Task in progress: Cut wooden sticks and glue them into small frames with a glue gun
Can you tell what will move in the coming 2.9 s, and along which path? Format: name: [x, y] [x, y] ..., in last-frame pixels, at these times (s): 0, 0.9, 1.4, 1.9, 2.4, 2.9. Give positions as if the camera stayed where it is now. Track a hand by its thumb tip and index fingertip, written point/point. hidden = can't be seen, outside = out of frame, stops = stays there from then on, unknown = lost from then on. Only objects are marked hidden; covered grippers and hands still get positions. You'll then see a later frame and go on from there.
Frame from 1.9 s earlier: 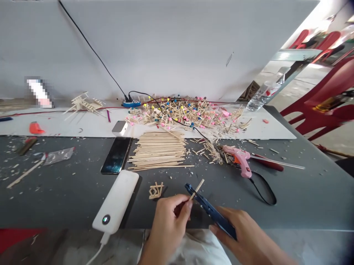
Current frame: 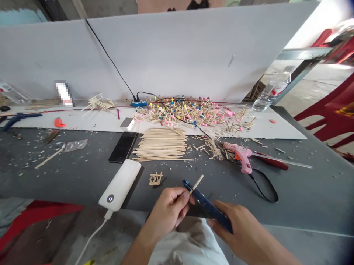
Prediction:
blue cutting pliers: [208, 206] [202, 211] [203, 214] [202, 214] [201, 208] [204, 199]
short wooden stick: [196, 185] [191, 188] [191, 190] [191, 191] [190, 188] hidden
left hand: [193, 189]/[194, 206] [188, 199]/[188, 211] [186, 203]/[186, 218] [187, 205]/[184, 222] [187, 200]/[184, 215] [188, 193]/[189, 197]
right hand: [211, 219]/[208, 221] [206, 226]/[205, 229] [205, 227]/[207, 232] [205, 227]/[208, 233] [206, 218]/[207, 226] [204, 211]/[212, 224]

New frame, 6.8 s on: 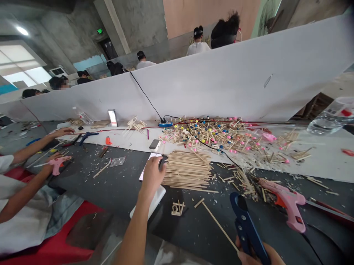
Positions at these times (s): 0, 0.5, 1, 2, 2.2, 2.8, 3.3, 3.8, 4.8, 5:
blue cutting pliers: hidden hidden [275, 215] [238, 143] [247, 137] [248, 127] [249, 127] [245, 127] [241, 129] [240, 130]
long wooden stick: hidden hidden [234, 202] [210, 152] [215, 158] [217, 163] stops
short wooden stick: [199, 202] hidden hidden hidden hidden [205, 174] [205, 171] [208, 172] stops
left hand: [164, 165]/[164, 160] [200, 207]/[203, 200] [197, 187]/[199, 192] [188, 154]/[190, 153] [198, 162]/[199, 162] [210, 168]/[209, 176] [208, 167]/[204, 171] [211, 170]/[208, 174] [212, 172]/[211, 176] [212, 171]/[211, 176]

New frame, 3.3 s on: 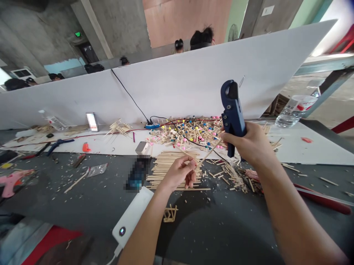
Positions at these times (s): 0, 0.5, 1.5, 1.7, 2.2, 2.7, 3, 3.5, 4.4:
blue cutting pliers: [233, 116] [230, 117] [226, 121] [225, 121] [225, 120] [218, 136] [214, 150] [200, 163] [198, 167]
long wooden stick: [207, 155] [208, 154] [207, 156] [207, 155] [205, 152] [192, 151] [194, 152] [194, 153] [197, 154]
short wooden stick: [196, 166] [199, 166] [200, 167] [200, 166] [196, 161] [185, 158] [188, 158] [186, 159] [186, 162]
left hand: [198, 160]/[195, 167] [202, 164]/[199, 169] [203, 166]/[201, 171] [203, 165]/[202, 171] [200, 161]/[198, 166] [191, 155]/[191, 160] [192, 157]/[193, 163] [189, 158]/[188, 168] [186, 163]/[185, 172]
right hand: [221, 134]/[223, 133] [220, 135]/[222, 134] [218, 136]/[220, 137] [218, 136]/[219, 137] [216, 133]/[218, 136] [216, 144]/[221, 147] [211, 159]/[215, 159] [203, 173]/[207, 173] [202, 176]/[207, 179]

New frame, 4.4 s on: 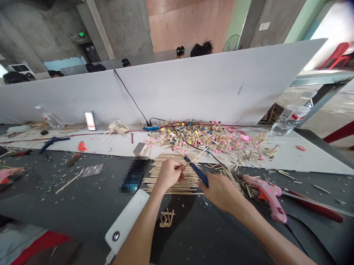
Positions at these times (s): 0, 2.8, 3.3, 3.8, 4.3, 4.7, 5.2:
blue cutting pliers: [197, 171] [218, 162] [221, 163] [224, 160] [221, 162] [231, 162] [234, 162]
long wooden stick: [196, 158] [200, 161] [200, 161] [200, 161] [198, 162] [209, 171] [215, 181]
short wooden stick: [185, 166] [201, 210] stops
right hand: [201, 181]/[206, 184] [216, 174]/[222, 182] [218, 174]/[224, 181] [220, 171]/[226, 180] [218, 173]/[225, 180] [218, 169]/[220, 172] [220, 169]/[221, 170]

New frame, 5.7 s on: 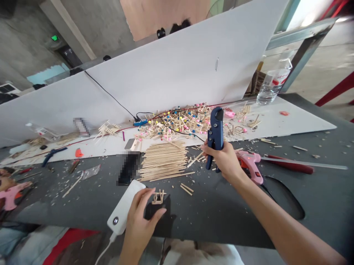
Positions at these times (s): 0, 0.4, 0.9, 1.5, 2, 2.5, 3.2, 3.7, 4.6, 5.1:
blue cutting pliers: [216, 135] [213, 137] [213, 138] [213, 138] [214, 137] [215, 137] [213, 137] [210, 137] [207, 138] [207, 138]
short wooden stick: [188, 188] [188, 188] [188, 188] [188, 188] hidden hidden [182, 162] [185, 164] [189, 164] [188, 164]
small wooden stick frame: [159, 197] [157, 193] [156, 189] [154, 188] [151, 187] stops
left hand: [160, 204]/[155, 189] [158, 196]/[156, 186] [158, 190]/[154, 183] [154, 192]/[152, 181] [189, 189]/[188, 188] [186, 182]/[185, 183] [183, 163]/[184, 167] [190, 160]/[188, 166] [192, 162]/[190, 169] [192, 162]/[191, 167]
right hand: [201, 145]/[205, 145] [199, 147]/[203, 147] [199, 148]/[202, 147] [199, 148]/[202, 148] [198, 147]/[204, 147] [200, 146]/[205, 145] [199, 146]/[204, 146] [197, 148]/[202, 148] [194, 150]/[200, 149] [193, 150]/[200, 150]

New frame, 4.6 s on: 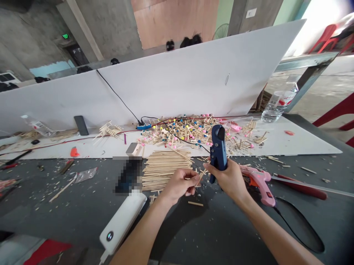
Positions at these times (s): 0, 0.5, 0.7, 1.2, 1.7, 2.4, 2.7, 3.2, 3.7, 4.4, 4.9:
blue cutting pliers: [218, 151] [218, 151] [217, 151] [221, 150] [221, 149] [220, 149] [220, 150] [221, 149] [209, 155] [200, 165] [198, 169]
long wooden stick: [202, 174] [201, 175] [201, 175] [202, 174] [202, 174] [201, 174] [202, 174] [201, 172] [186, 160] [189, 156] [189, 159]
short wooden stick: [199, 177] [198, 177] [198, 177] [200, 176] [199, 176] [199, 176] [199, 176] [199, 174] [183, 165] stops
left hand: [204, 176]/[199, 183] [204, 176]/[200, 181] [203, 176]/[200, 181] [203, 175]/[196, 184] [203, 175]/[197, 182] [204, 179]/[197, 183] [206, 179]/[198, 184] [204, 176]/[197, 181] [190, 162]/[188, 167] [188, 163]/[187, 168] [187, 165]/[186, 171]
right hand: [205, 163]/[209, 162] [204, 162]/[209, 163] [203, 163]/[209, 164] [205, 162]/[210, 163] [206, 162]/[211, 162] [205, 162]/[210, 162] [205, 162]/[210, 162] [207, 161]/[211, 161] [207, 166]/[211, 166] [202, 175]/[205, 172] [201, 180]/[205, 179]

